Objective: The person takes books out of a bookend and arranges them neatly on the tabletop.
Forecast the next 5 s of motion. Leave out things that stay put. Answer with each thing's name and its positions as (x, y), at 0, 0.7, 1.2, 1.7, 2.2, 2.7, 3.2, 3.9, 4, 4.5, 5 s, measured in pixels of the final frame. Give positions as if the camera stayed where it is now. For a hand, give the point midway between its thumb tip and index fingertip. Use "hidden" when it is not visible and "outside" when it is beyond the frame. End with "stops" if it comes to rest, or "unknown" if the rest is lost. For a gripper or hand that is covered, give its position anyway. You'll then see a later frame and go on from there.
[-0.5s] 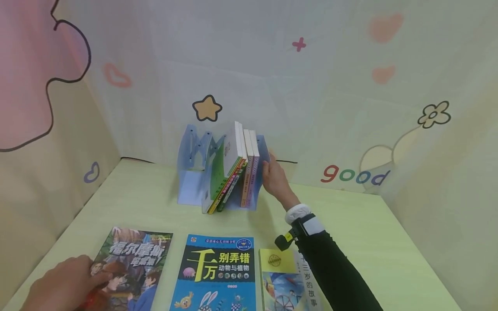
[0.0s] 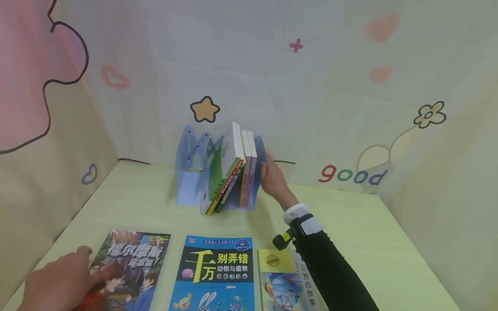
white and green book with lion cover: (222, 168) (222, 168) (222, 168) (224, 169) (223, 169) (217, 164) (211, 164) (210, 167) (209, 168) (205, 176) (198, 187)

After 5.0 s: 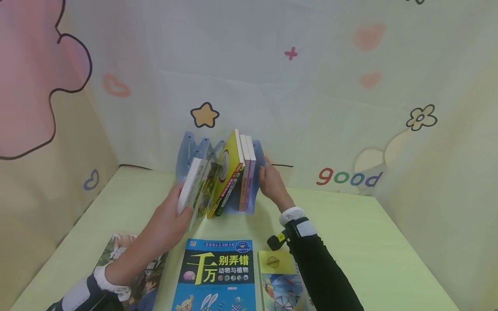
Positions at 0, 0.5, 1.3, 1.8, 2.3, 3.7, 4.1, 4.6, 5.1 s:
white and green book with lion cover: (199, 190) (192, 199) (159, 208) (164, 222) (184, 243) (201, 268) (206, 270) (227, 260) (261, 238)
left hand: (200, 191) (189, 194) (153, 191) (155, 194) (177, 203) (196, 221) (197, 226) (190, 207) (179, 178)
right hand: (264, 161) (264, 160) (263, 167) (268, 172) (253, 198) (225, 247) (228, 248) (248, 234) (279, 212)

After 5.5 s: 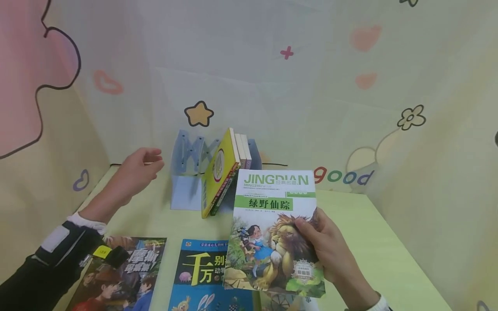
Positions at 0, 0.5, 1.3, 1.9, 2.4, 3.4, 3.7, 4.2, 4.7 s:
white and green book with lion cover: (275, 230) (279, 238) (240, 265) (220, 279) (213, 283) stops
left hand: (172, 157) (179, 148) (183, 151) (185, 155) (185, 158) (184, 159) (185, 161) stops
right hand: (295, 207) (297, 217) (262, 237) (243, 255) (237, 261) (242, 277) (247, 266) (258, 219) (269, 152)

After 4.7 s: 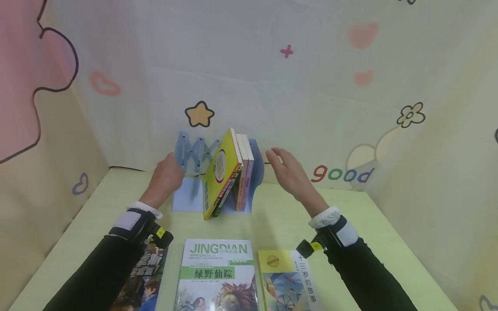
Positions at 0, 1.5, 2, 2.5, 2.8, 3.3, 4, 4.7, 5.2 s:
purple book with sea illustration: (249, 172) (251, 173) (253, 176) (259, 184) (261, 195) (264, 204) (282, 216) (292, 227) (277, 235)
right hand: (272, 151) (253, 156) (257, 165) (263, 187) (267, 198) (270, 207) (290, 216) (306, 221) (299, 223)

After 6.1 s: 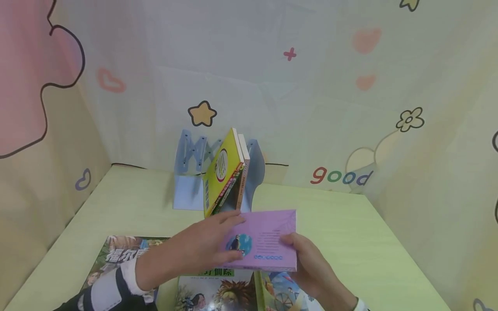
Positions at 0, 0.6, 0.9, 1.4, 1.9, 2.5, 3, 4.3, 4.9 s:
purple book with sea illustration: (258, 239) (248, 238) (242, 234) (238, 225) (240, 219) (247, 230) (260, 241) (275, 257) (299, 254)
left hand: (248, 229) (248, 242) (244, 235) (242, 220) (236, 207) (237, 205) (248, 218) (256, 233) (226, 203)
right hand: (277, 226) (273, 221) (273, 212) (274, 212) (288, 210) (292, 210) (281, 217) (283, 233) (309, 227)

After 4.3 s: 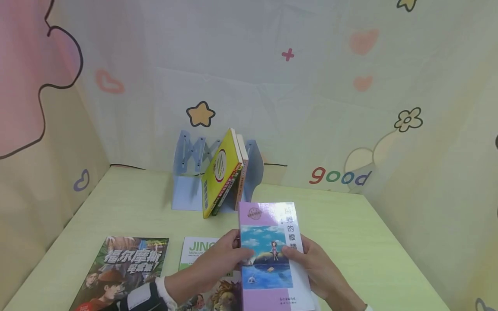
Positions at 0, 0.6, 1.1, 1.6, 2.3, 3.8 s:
purple book with sea illustration: (274, 257) (297, 254) (310, 263) (308, 273) (299, 283) (290, 287)
left hand: (255, 233) (225, 203) (185, 165) (176, 153) (180, 150) (188, 160)
right hand: (282, 233) (307, 227) (323, 231) (321, 238) (311, 251) (304, 268)

